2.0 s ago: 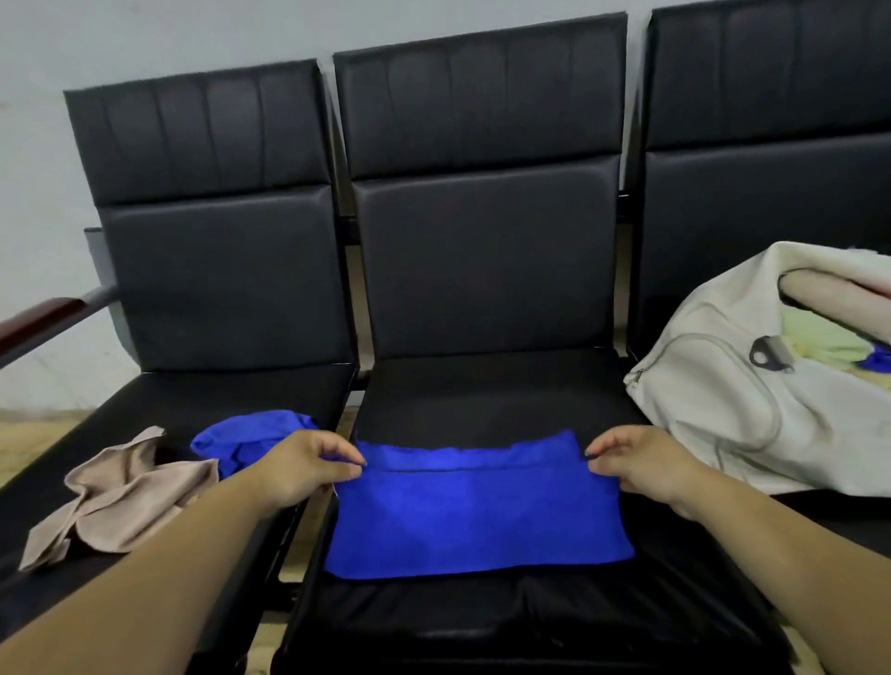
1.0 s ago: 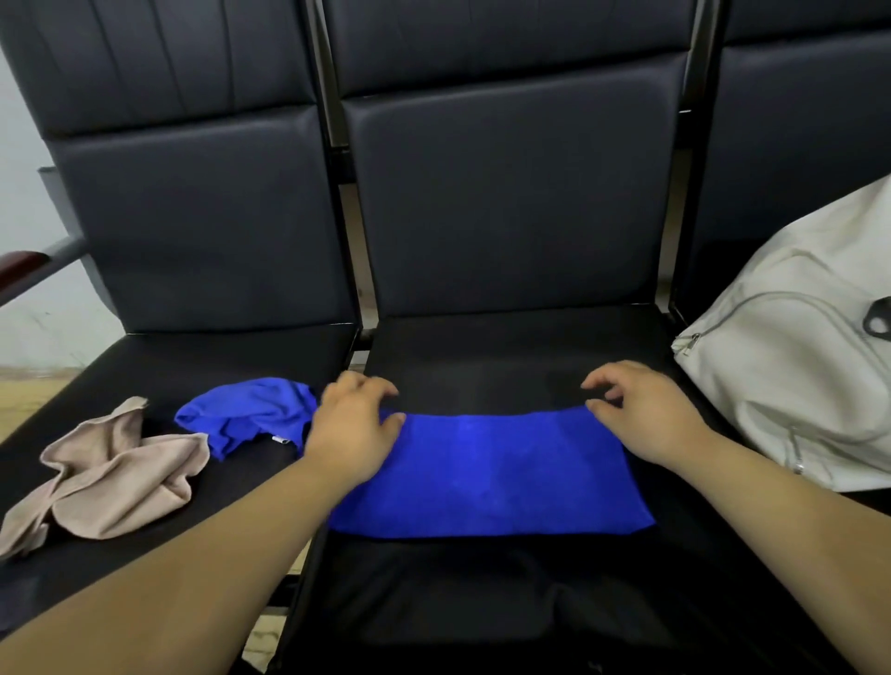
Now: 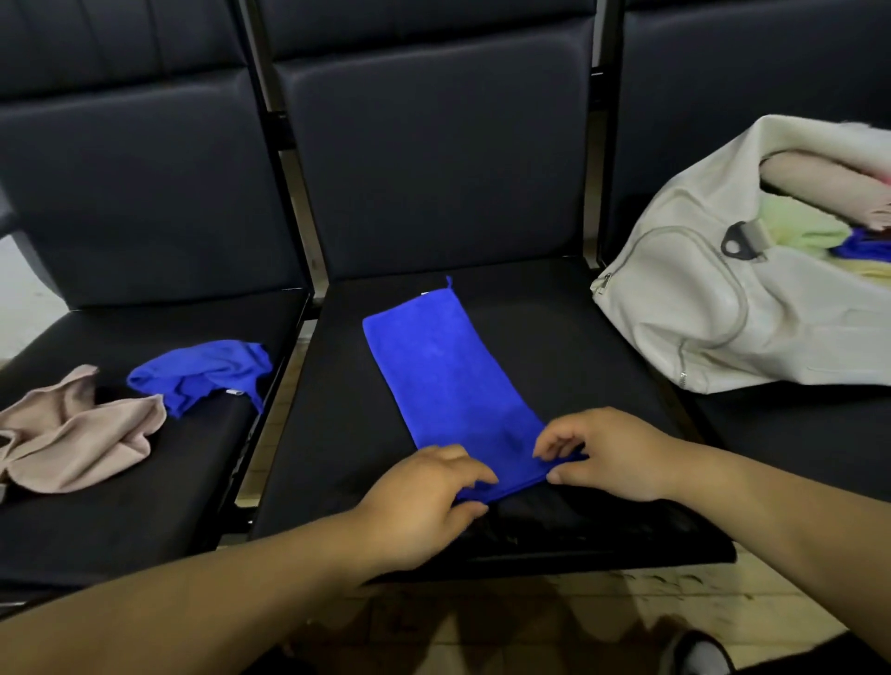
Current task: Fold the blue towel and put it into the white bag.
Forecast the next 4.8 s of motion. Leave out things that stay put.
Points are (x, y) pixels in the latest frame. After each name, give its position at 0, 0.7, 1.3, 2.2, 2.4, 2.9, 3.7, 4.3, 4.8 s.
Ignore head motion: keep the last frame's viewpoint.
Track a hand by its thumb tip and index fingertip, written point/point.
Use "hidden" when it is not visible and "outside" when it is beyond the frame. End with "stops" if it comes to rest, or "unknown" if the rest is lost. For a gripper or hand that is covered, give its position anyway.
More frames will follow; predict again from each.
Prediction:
blue towel: (454, 390) (476, 424) (465, 397) (475, 434) (478, 423) (477, 421) (526, 413) (888, 173) (790, 179)
left hand: (487, 501)/(496, 473) (410, 399)/(419, 390) (396, 336)/(388, 327) (416, 458)/(432, 431) (420, 414)/(426, 390) (423, 393)/(418, 375) (469, 412)/(483, 389) (824, 122)/(869, 102) (735, 177)/(734, 128)
right hand: (551, 482)/(537, 461) (536, 387)/(529, 377) (497, 339)/(502, 323) (518, 432)/(504, 417) (519, 393)/(508, 382) (518, 402)/(515, 388) (541, 427)/(520, 406) outside (799, 186)/(788, 168)

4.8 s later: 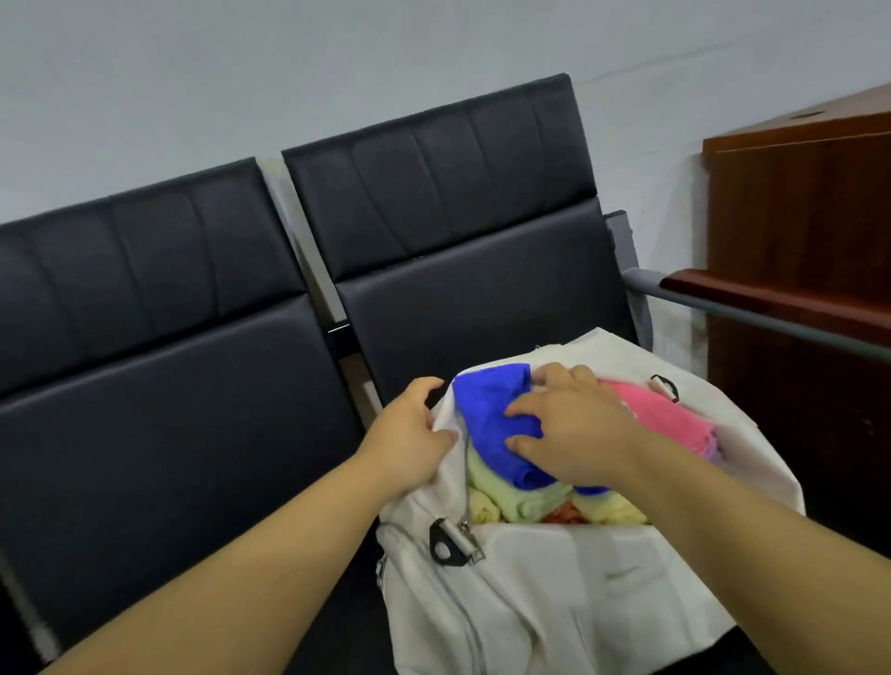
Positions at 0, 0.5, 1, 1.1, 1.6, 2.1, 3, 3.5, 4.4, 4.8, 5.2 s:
blue towel: (501, 422) (485, 436) (467, 439) (468, 440) (512, 448) stops
left hand: (457, 427)/(443, 375) (423, 387)/(422, 334) (414, 376)/(421, 329) (415, 378)/(421, 333) (336, 532)/(328, 465) outside outside outside outside outside outside
right hand: (506, 434)/(501, 405) (488, 441)/(483, 420) (469, 457)/(461, 435) (490, 457)/(471, 439) (409, 572)/(419, 497) outside outside outside outside outside outside

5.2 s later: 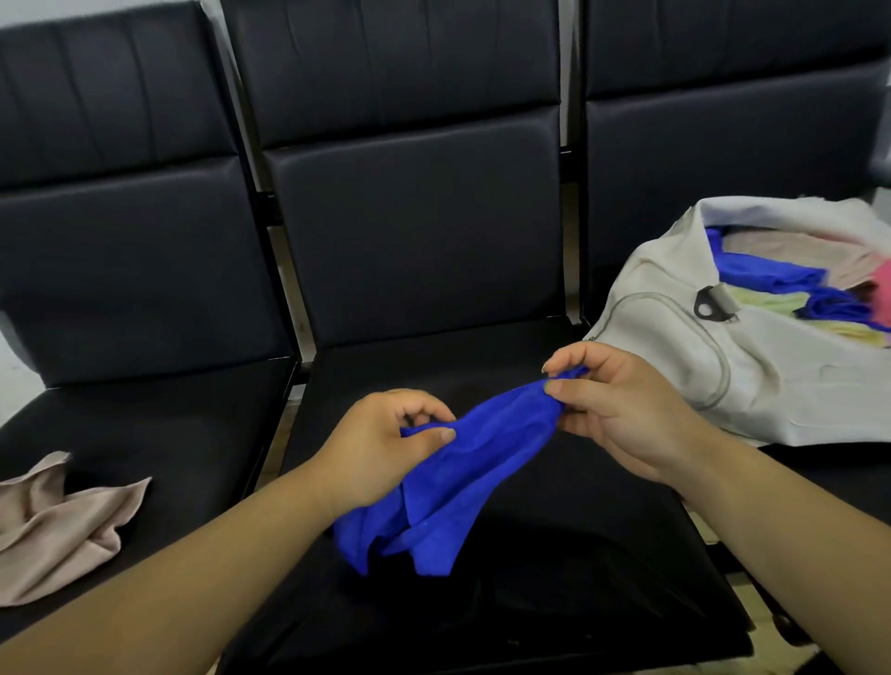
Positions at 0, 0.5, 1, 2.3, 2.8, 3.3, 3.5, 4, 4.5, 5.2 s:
blue towel: (448, 476) (459, 464) (442, 472) (379, 267) (414, 437) (422, 501) (427, 492) (434, 478) (433, 473) (439, 471)
left hand: (451, 432)/(459, 425) (431, 411)/(428, 402) (313, 457)/(327, 450) (177, 155)/(173, 138) (253, 498)/(254, 490) (292, 469)/(301, 467) (316, 441)/(326, 434) (317, 421)/(328, 421) (314, 424)/(328, 425) (406, 483)/(408, 445)
right hand: (547, 388)/(543, 372) (555, 382)/(548, 370) (571, 381)/(563, 383) (559, 109)/(552, 105) (580, 439)/(577, 441) (530, 429)/(525, 429) (499, 421)/(492, 423) (525, 404)/(518, 409) (528, 396)/(522, 399) (509, 423)/(499, 410)

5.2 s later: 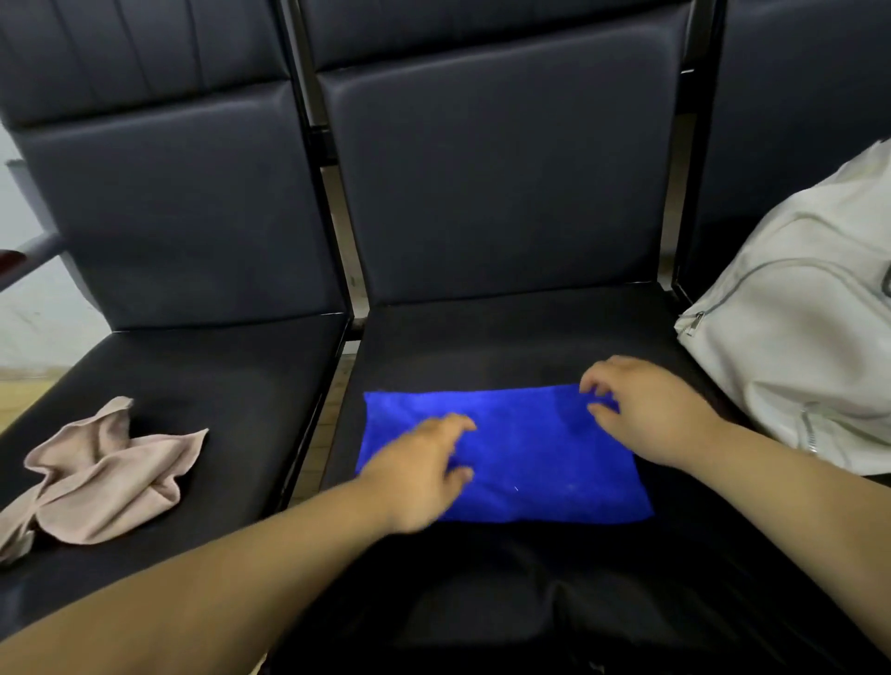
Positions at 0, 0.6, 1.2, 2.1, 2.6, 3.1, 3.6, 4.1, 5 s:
blue towel: (507, 455) (522, 434) (529, 500) (521, 451) (516, 454) (529, 492) (516, 482) (517, 480) (530, 493)
left hand: (471, 466)/(473, 422) (541, 532)/(539, 496) (454, 572)/(470, 564) (444, 384)/(445, 372) (475, 518)/(487, 485) (449, 509)/(471, 496) (445, 457)/(451, 437) (450, 449)/(453, 434) (480, 475)/(498, 449)
right hand: (591, 408)/(581, 392) (626, 536)/(606, 514) (654, 584)/(628, 573) (559, 383)/(565, 369) (586, 527)/(561, 495) (609, 491)/(588, 477) (567, 427)/(566, 420) (568, 468)/(563, 451) (543, 517)/(511, 484)

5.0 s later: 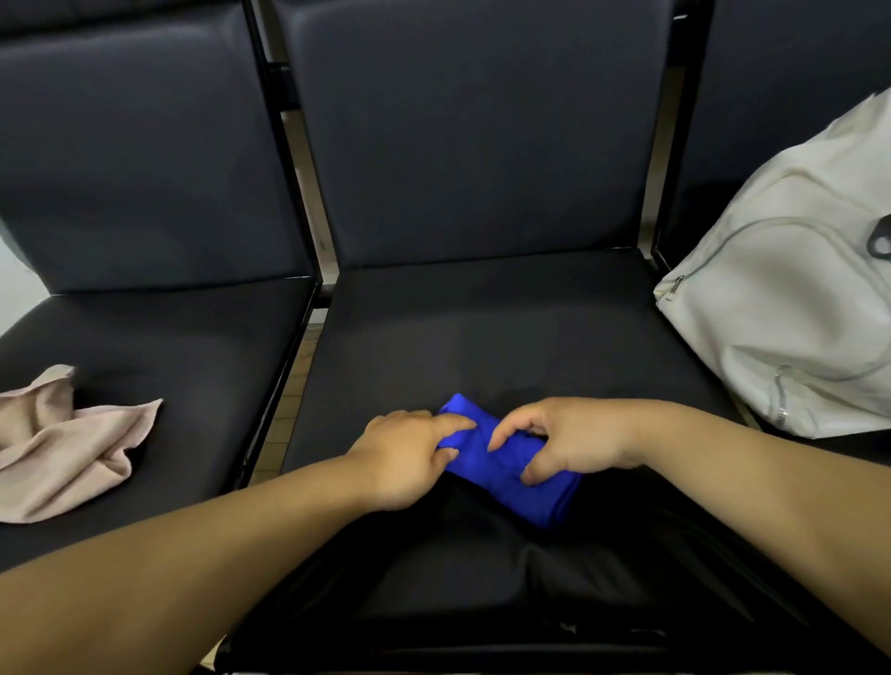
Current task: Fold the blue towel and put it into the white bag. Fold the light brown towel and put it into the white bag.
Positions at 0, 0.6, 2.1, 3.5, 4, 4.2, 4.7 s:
blue towel: (504, 461) outside outside (823, 197) (862, 187) (887, 182) outside
left hand: (454, 443)/(472, 416) (828, 227)/outside (852, 121)/(875, 81) (836, 110)/(873, 84) (835, 123)/(867, 91) (863, 119)/(886, 89) (431, 300)/(423, 248)
right hand: (517, 484)/(485, 452) outside outside (859, 194)/(801, 169) (864, 177)/(815, 171) outside (585, 261)/(581, 206)

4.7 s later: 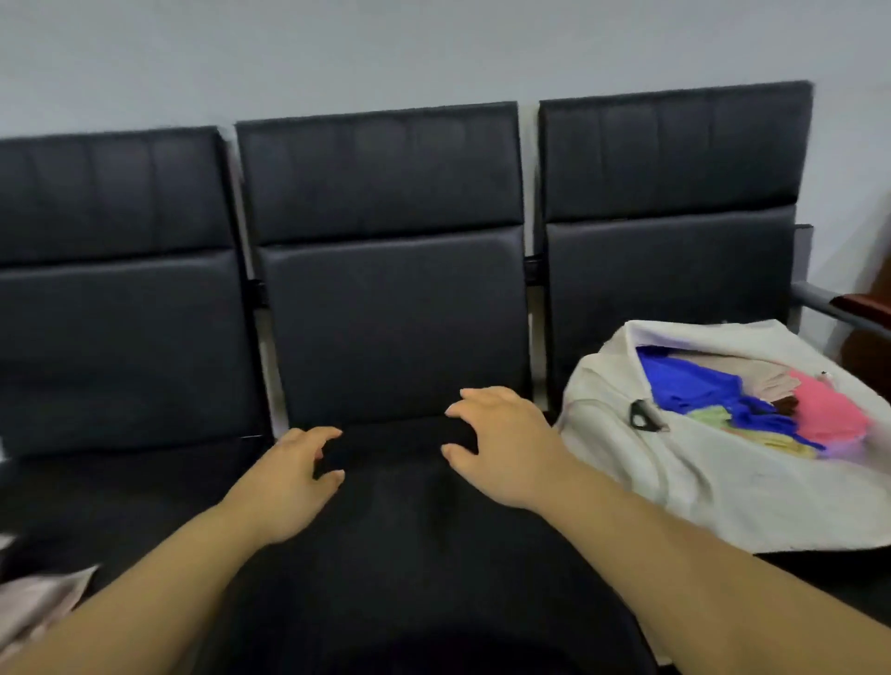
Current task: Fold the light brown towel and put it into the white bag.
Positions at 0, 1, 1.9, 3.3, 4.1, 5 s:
light brown towel: (36, 601) outside (400, 600) (412, 605) (354, 547) (364, 647)
left hand: (343, 469)/(341, 426) (20, 619)/(39, 618) (385, 610)/(415, 588) (371, 554)/(366, 562) (245, 445)/(252, 444) (259, 599)/(258, 601)
right hand: (442, 442)/(445, 401) (66, 608)/(55, 591) (503, 623)/(497, 617) (527, 527)/(519, 524) (488, 409)/(482, 404) (502, 558)/(499, 561)

